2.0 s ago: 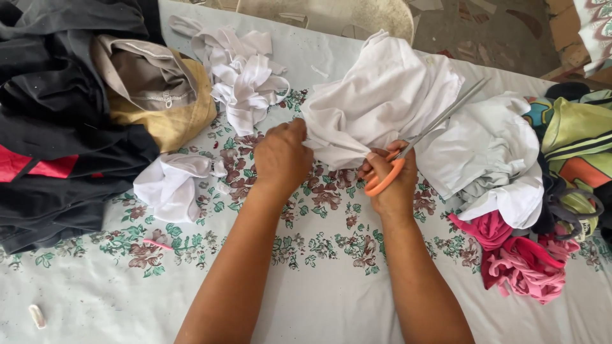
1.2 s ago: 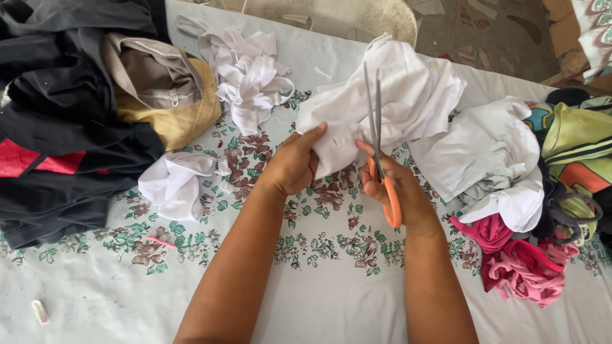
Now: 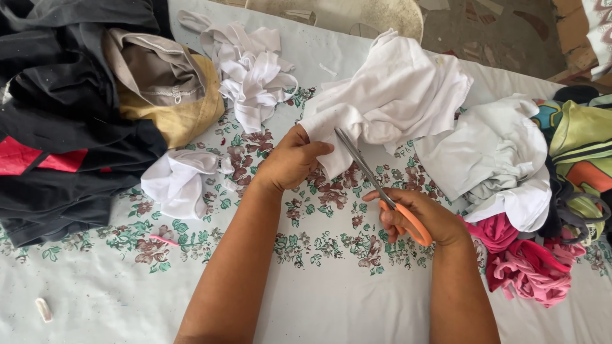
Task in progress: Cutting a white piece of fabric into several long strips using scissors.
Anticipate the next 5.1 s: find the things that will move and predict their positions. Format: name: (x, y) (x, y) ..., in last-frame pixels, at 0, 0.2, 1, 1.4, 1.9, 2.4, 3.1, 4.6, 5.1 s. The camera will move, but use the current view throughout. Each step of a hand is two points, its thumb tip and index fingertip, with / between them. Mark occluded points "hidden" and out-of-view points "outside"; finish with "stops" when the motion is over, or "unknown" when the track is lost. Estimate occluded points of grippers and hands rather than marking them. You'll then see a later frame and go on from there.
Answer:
orange-handled scissors: (382, 193) (379, 192) (377, 187) (376, 186) (374, 183) (372, 184) (371, 187) (371, 186) (376, 184)
left hand: (331, 146)/(340, 131) (332, 147)/(338, 130) (343, 158)/(349, 132) (345, 140)/(342, 134) (353, 153)/(353, 131) (340, 150)/(340, 121) (344, 144)/(341, 124) (349, 146)/(345, 122) (370, 172)/(358, 128)
right hand: (382, 216)/(367, 202) (379, 214)/(365, 201) (376, 208)/(359, 194) (368, 209)/(361, 193) (366, 207)/(360, 194) (365, 205)/(360, 198) (365, 209)/(360, 203) (364, 205)/(360, 203) (372, 206)/(360, 198)

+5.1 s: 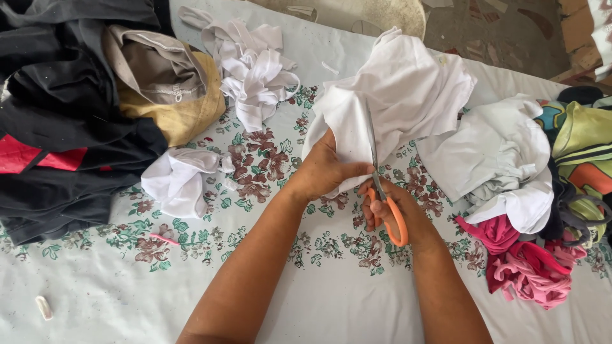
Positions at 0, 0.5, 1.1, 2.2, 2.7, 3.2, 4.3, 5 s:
orange-handled scissors: (378, 183) (374, 185) (373, 188) (381, 203) (384, 192) (384, 188) (389, 190) (386, 201)
left hand: (371, 170)/(360, 126) (350, 144)/(348, 113) (347, 154)/(347, 116) (362, 147)/(359, 125) (370, 171)/(366, 131) (369, 175)/(366, 134) (376, 170)/(374, 125) (370, 150)/(368, 133)
right hand: (373, 205)/(361, 196) (374, 208)/(358, 201) (362, 206)/(357, 202) (374, 216)/(367, 217) (377, 211)/(365, 204) (376, 206)/(364, 198) (378, 206)/(370, 200) (377, 215)/(369, 217)

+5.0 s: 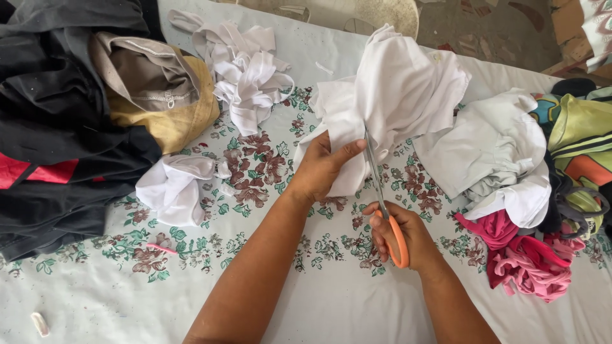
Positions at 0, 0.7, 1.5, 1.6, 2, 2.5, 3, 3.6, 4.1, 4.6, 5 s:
orange-handled scissors: (381, 200) (388, 183) (389, 199) (388, 199) (388, 199) (390, 202) (383, 184) (387, 192) (385, 182) stops
left hand: (364, 149)/(361, 131) (380, 175)/(366, 136) (369, 164)/(363, 123) (368, 162)/(363, 124) (364, 159)/(354, 116) (360, 148)/(349, 124) (367, 161)/(356, 136) (355, 149)/(350, 124) (363, 154)/(349, 130) (364, 157)/(354, 123) (358, 140)/(349, 121)
right hand: (372, 214)/(364, 216) (380, 196)/(369, 199) (383, 215)/(372, 215) (383, 217)/(372, 215) (380, 218)/(371, 216) (383, 221)/(372, 215) (377, 204)/(366, 196) (381, 214)/(373, 209) (379, 202)/(371, 196) stops

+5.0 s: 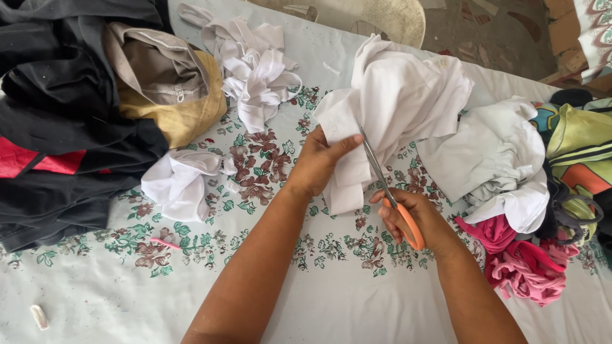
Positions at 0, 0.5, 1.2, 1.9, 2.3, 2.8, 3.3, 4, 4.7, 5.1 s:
left hand: (361, 143)/(353, 125) (369, 163)/(360, 135) (361, 152)/(354, 127) (361, 159)/(357, 128) (370, 156)/(360, 136) (357, 152)/(350, 127) (359, 153)/(350, 125) (357, 144)/(357, 125) (352, 155)/(347, 123) (354, 158)/(351, 133)

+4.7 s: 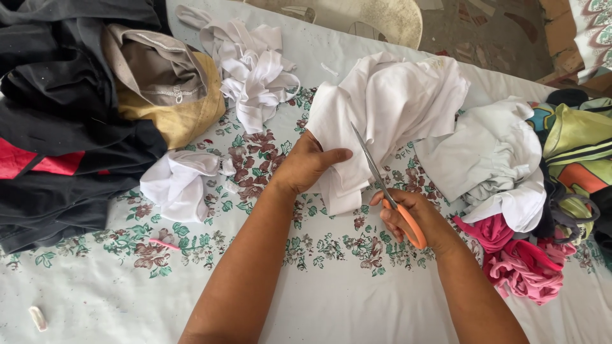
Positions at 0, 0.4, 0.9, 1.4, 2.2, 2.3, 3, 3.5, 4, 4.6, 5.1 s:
orange-handled scissors: (384, 190) (384, 189) (382, 182) (383, 184) (378, 180) (378, 178) (374, 172) (374, 169) (375, 165) (371, 177) (374, 165)
left hand: (349, 155)/(344, 123) (351, 159)/(348, 133) (349, 141)/(343, 121) (350, 151)/(343, 118) (342, 136)/(337, 116) (347, 141)/(340, 116) (357, 146)/(343, 114) (360, 150)/(346, 115) (365, 156)/(351, 120) (353, 140)/(348, 122) (362, 150)/(350, 115)
right hand: (380, 210)/(372, 207) (380, 211)/(372, 205) (379, 205)/(369, 198) (379, 208)/(369, 199) (375, 203)/(367, 198) (377, 203)/(367, 195) (369, 194)/(363, 183) (368, 191)/(361, 177) (370, 184)/(361, 184) (366, 200)/(360, 194) (379, 191)/(362, 184)

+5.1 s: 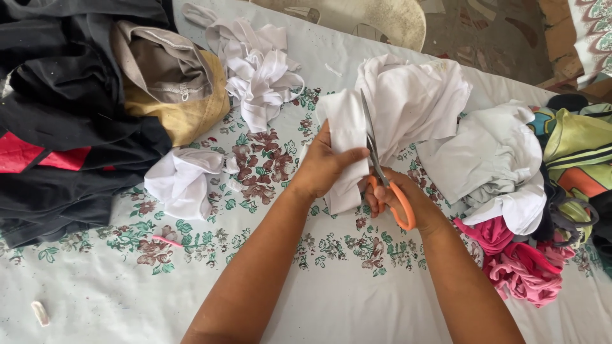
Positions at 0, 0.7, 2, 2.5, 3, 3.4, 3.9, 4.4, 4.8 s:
orange-handled scissors: (377, 167) (374, 175) (385, 169) (364, 178) (368, 167) (364, 166) (360, 167) (358, 170) (356, 173)
left hand: (365, 152)/(354, 117) (348, 125)/(349, 127) (315, 109)/(314, 101) (327, 119)/(330, 107) (342, 127)/(347, 123) (340, 121)/(343, 125) (347, 126)/(345, 128) (348, 137)/(347, 133) (338, 137)/(341, 129)
right hand: (382, 193)/(364, 186) (367, 194)/(362, 190) (387, 180)/(371, 186) (362, 199)/(356, 199) (367, 184)/(351, 184) (356, 186)/(351, 183) (350, 185)/(347, 186) (349, 191)/(350, 192) (345, 195)/(351, 198)

